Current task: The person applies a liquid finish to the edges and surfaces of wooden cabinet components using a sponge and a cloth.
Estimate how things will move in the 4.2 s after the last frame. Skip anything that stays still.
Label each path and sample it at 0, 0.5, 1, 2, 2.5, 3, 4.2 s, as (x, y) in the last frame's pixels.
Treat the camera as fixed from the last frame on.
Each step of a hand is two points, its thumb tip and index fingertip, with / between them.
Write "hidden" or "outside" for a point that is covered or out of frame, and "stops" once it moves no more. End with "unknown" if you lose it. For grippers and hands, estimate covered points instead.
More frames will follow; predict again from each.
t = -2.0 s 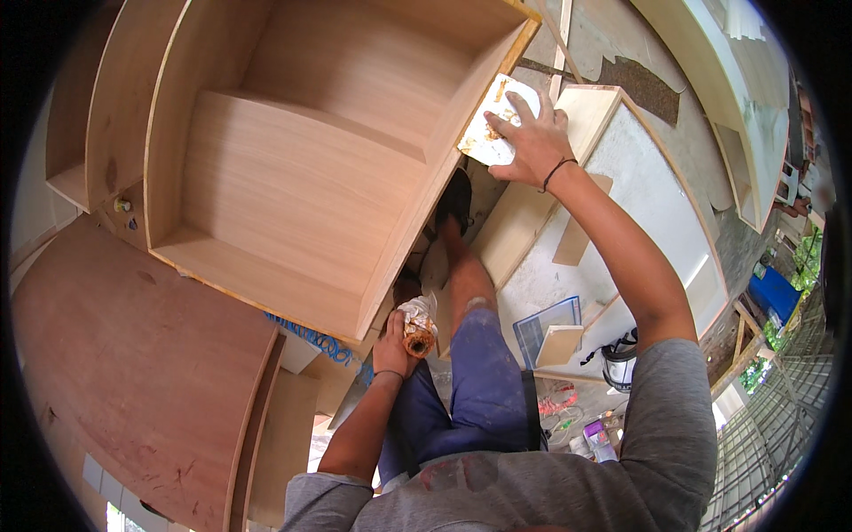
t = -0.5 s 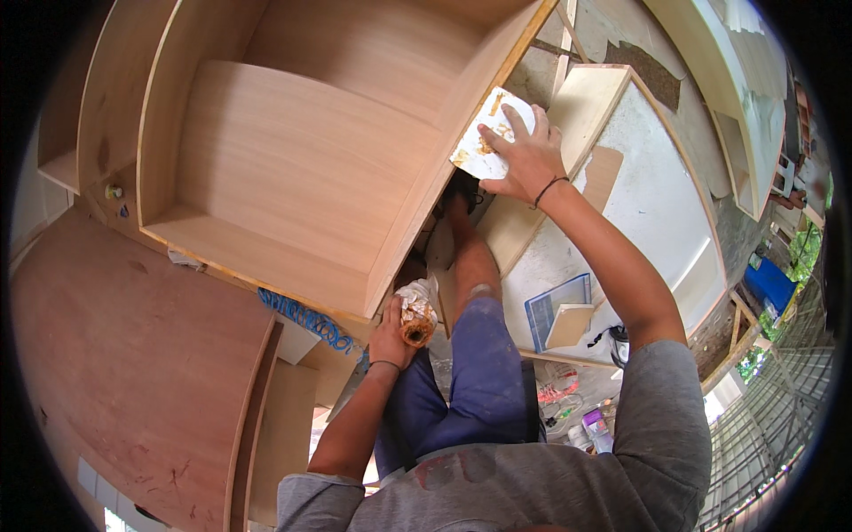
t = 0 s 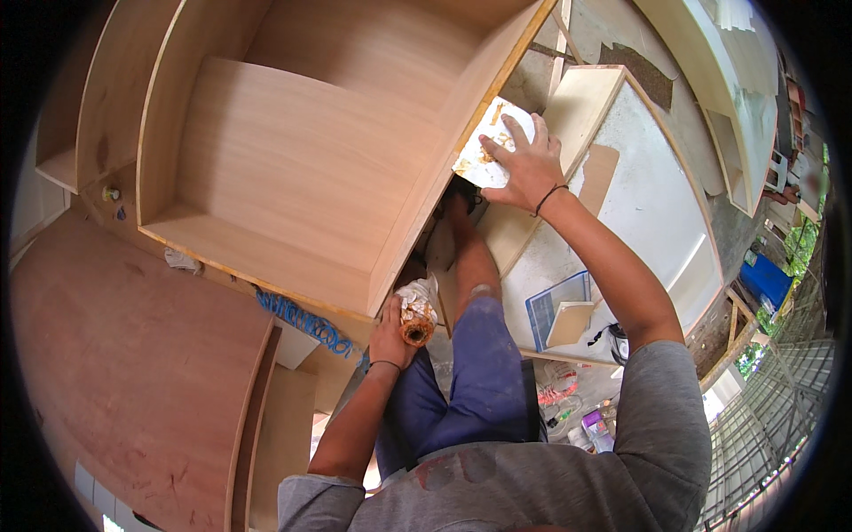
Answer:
white glue-stained spreader card: (493, 142) (490, 167) (470, 180) (488, 194) (451, 208) (454, 206) (430, 243)
brown glue bottle wrapped in white rag: (417, 309) (416, 313) (421, 318) (398, 337) (394, 342) (391, 341) (386, 356)
left hand: (420, 333)/(394, 294) (419, 343)/(394, 303) (430, 354)/(405, 315) (412, 364)/(386, 327) (399, 368)/(376, 332) (396, 368)/(375, 332) (394, 388)/(378, 355)
right hand: (491, 190)/(483, 138) (487, 215)/(481, 162) (466, 224)/(460, 176) (484, 243)/(477, 192) (449, 251)/(438, 206) (452, 250)/(444, 203) (428, 283)/(419, 242)

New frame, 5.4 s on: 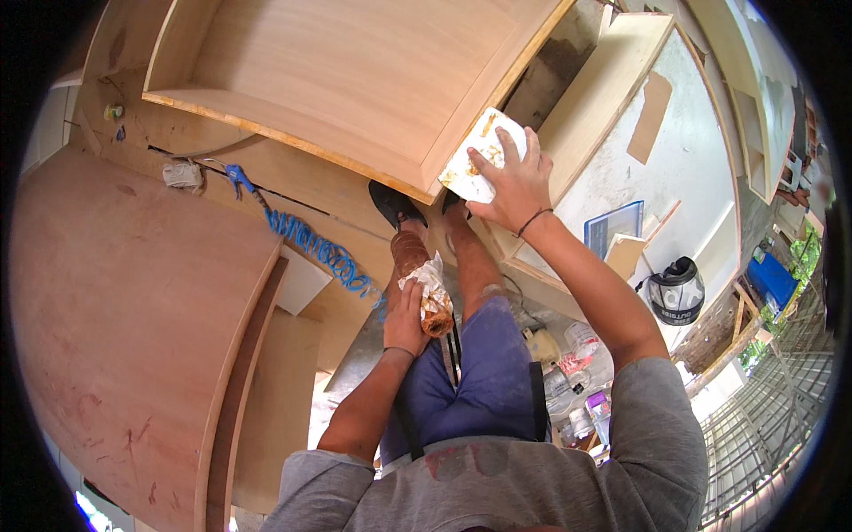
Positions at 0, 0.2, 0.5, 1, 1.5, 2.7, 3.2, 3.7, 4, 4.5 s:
white glue-stained spreader card: (483, 156) (483, 153) (490, 172) (472, 186) (485, 192) (465, 205) (468, 208) (497, 184) (584, 214) (693, 227)
brown glue bottle wrapped in white rag: (422, 283) (424, 284) (422, 285) (420, 283) (418, 283) (419, 282) (421, 279) (420, 273) (387, 275) (297, 425)
left hand: (435, 322)/(418, 282) (434, 320)/(418, 282) (433, 322)/(417, 283) (432, 320)/(415, 283) (431, 320)/(414, 282) (432, 320)/(413, 280) (437, 319)/(413, 278) (435, 306)/(403, 271) (392, 292)/(357, 270) (306, 433)/(245, 422)
right hand: (475, 205)/(471, 154) (477, 200)/(472, 152) (481, 220)/(478, 169) (461, 231)/(456, 185) (471, 238)/(467, 188) (455, 251)/(451, 203) (455, 250)/(457, 204) (485, 232)/(491, 183) (563, 247)/(588, 205) (734, 265)/(698, 211)

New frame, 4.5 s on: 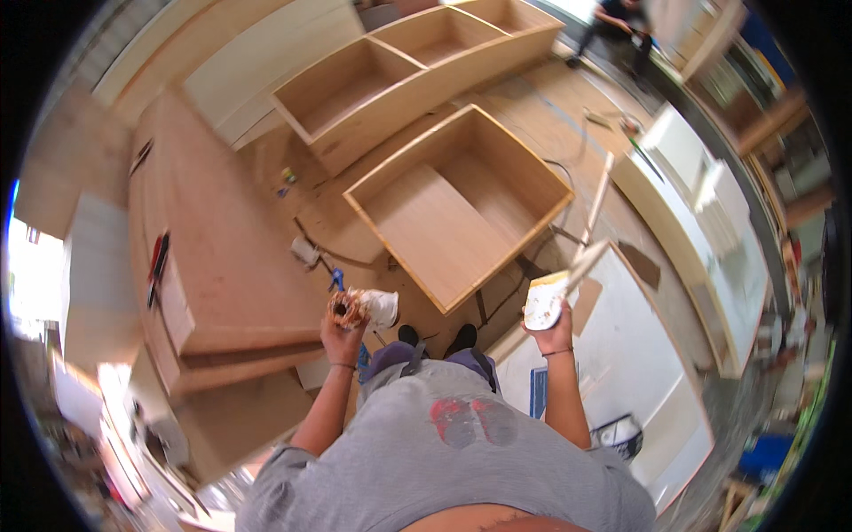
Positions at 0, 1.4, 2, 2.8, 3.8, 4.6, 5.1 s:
white glue-stained spreader card: (546, 301) (241, 320) (61, 341) hidden (56, 314) (56, 314) hidden
brown glue bottle wrapped in white rag: (366, 309) hidden (114, 357) (119, 339) (120, 321) (120, 321) hidden
left hand: (366, 315)/(344, 298) (248, 338)/(231, 323) (84, 333)/(82, 330) (100, 319)/(96, 347) (425, 421)/(440, 424) (482, 396)/(488, 395) (402, 476)/(416, 475)
right hand: (561, 301)/(541, 289) (255, 292)/(249, 307) (240, 240)/(236, 240) unknown

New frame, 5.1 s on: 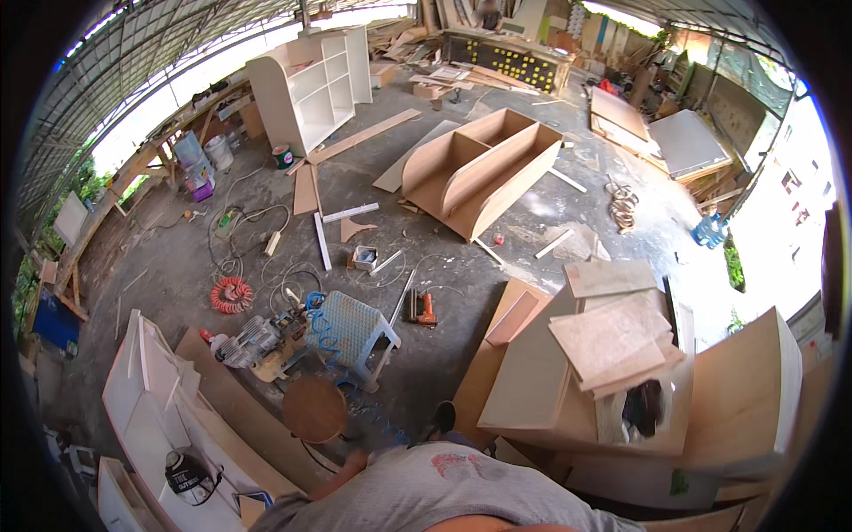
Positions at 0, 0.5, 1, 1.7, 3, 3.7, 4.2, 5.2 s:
left hand: (377, 449)/(365, 446) (392, 376)/(385, 376) (403, 281)/(402, 283) (406, 262)/(405, 266) (311, 191)/(309, 196) (248, 176)/(246, 181) (245, 188)/(245, 191) (202, 156)/(203, 159)
right hand: (504, 442)/(504, 444) (521, 360)/(518, 363) (523, 306)/(522, 312) (481, 183)/(482, 189) (337, 130)/(338, 132) (280, 123)/(285, 125) (279, 137)/(284, 138) (209, 120)/(211, 116)

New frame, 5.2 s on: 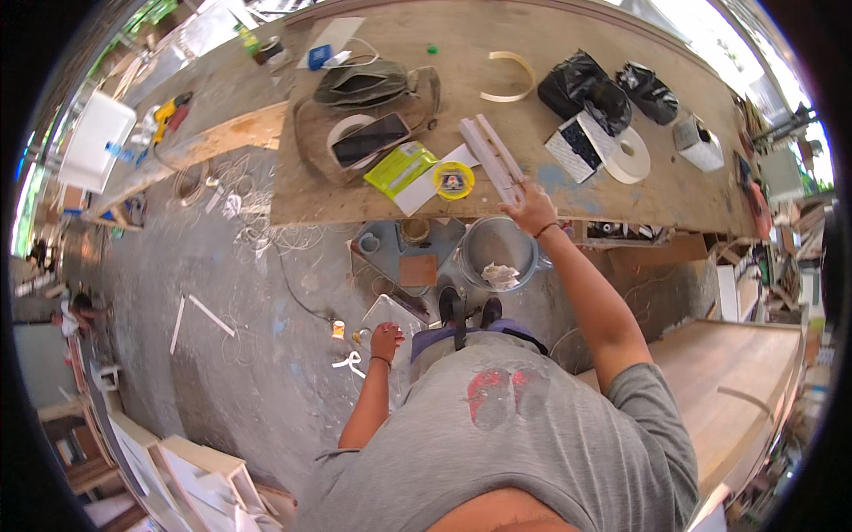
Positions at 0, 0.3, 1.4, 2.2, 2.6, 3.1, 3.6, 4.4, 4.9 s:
long white slotted wooden trimming tool: (494, 160) (509, 167) (576, 248) (618, 377) (619, 368) (620, 358) (620, 347) (548, 295) (506, 304)
left hand: (395, 324)/(395, 324) (397, 321)/(396, 322) (557, 278)/(560, 256) (681, 299)/(676, 288) (717, 220)/(711, 215) (715, 191)/(709, 173) (711, 184)/(711, 171) (653, 326)/(651, 333) (588, 379)/(586, 382)
right hand: (505, 204)/(522, 182) (518, 198)/(517, 196) (556, 308)/(586, 270) (599, 388)/(601, 392) (637, 359)/(634, 363) (659, 340)/(653, 346) (620, 333)/(611, 338) (563, 279)/(557, 268) (531, 291)/(518, 277)

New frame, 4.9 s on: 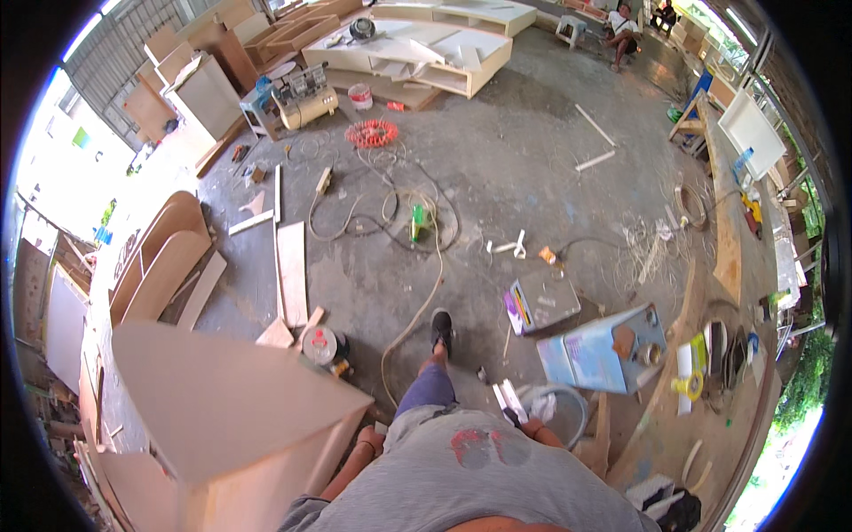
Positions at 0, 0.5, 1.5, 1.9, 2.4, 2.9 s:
long white slotted wooden trimming tool: (511, 403) (534, 331) (576, 236) (592, 207) (631, 159) (637, 129)
small pale wooden block: hidden hidden hidden (535, 102) (557, 95) (578, 77)
left hand: (382, 437)/(375, 433) (377, 321)/(374, 321) (473, 165)/(470, 169) (528, 116)/(528, 119) (549, 105)/(545, 109) (572, 88)/(571, 90)
right hand: (505, 430)/(517, 426) (523, 337)/(524, 341) (564, 231)/(561, 241) (579, 205)/(577, 210) (624, 154)/(624, 161) (631, 123)/(631, 130)

